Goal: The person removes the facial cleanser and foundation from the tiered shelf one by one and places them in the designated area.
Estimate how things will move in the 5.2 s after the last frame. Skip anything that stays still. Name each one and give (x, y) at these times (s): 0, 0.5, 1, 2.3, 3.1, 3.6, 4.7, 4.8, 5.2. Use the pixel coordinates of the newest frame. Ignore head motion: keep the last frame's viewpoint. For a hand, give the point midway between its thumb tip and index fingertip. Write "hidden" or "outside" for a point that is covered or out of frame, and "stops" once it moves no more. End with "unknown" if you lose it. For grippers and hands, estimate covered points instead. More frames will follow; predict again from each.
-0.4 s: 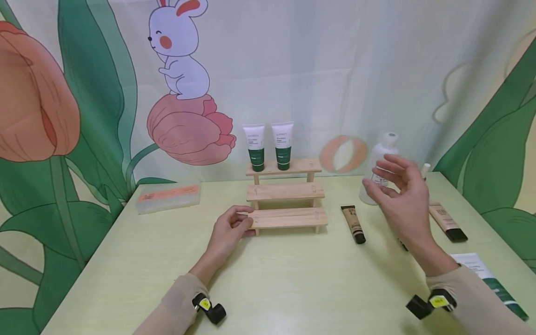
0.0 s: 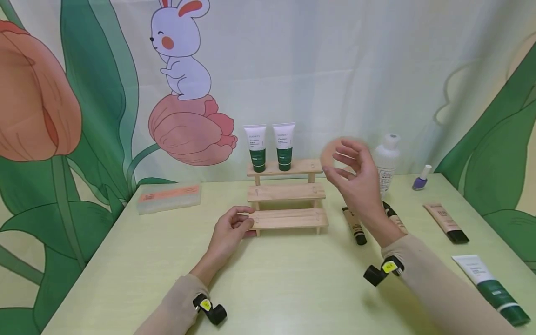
white and green facial cleanser tube: (284, 147) (284, 147) (284, 147) (298, 140) (330, 148) (360, 148) (436, 189) (440, 199) (443, 234)
right hand: (328, 155) (300, 147) (286, 147) (297, 142) (326, 149) (355, 151) (423, 190) (426, 199) (428, 229)

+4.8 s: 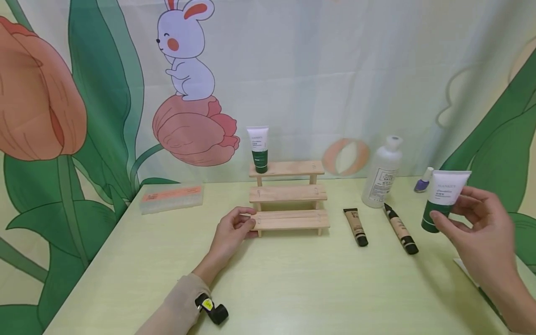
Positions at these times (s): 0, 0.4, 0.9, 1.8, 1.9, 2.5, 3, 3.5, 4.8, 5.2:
white and green facial cleanser tube: (441, 200) (446, 236) (445, 271) (437, 287) (437, 286) (440, 287) (435, 290) stops
right hand: (428, 200) (430, 231) (434, 256) (427, 277) (426, 275) (428, 269) (425, 251) (410, 220) (301, 152) (277, 150)

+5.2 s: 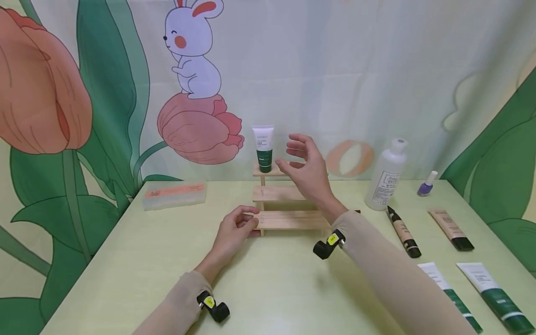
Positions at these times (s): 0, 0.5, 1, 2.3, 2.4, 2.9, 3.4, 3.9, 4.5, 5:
white and green facial cleanser tube: (264, 149) (264, 149) (264, 149) (314, 137) (323, 137) (366, 139) (388, 156) (387, 201) (390, 244) (385, 269)
right hand: (281, 150) (271, 150) (265, 150) (310, 140) (318, 140) (356, 141) (377, 159) (376, 197) (380, 230) (377, 244)

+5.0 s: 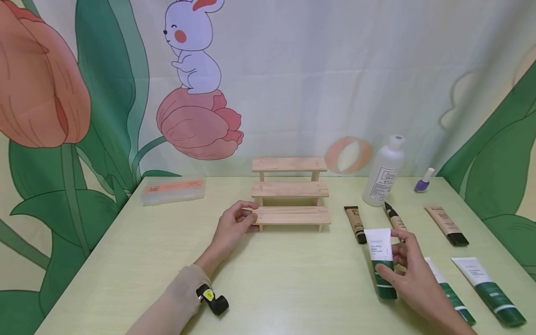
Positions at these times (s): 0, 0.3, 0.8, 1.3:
white and green facial cleanser tube: (382, 263) (381, 267) (377, 271) (378, 278)

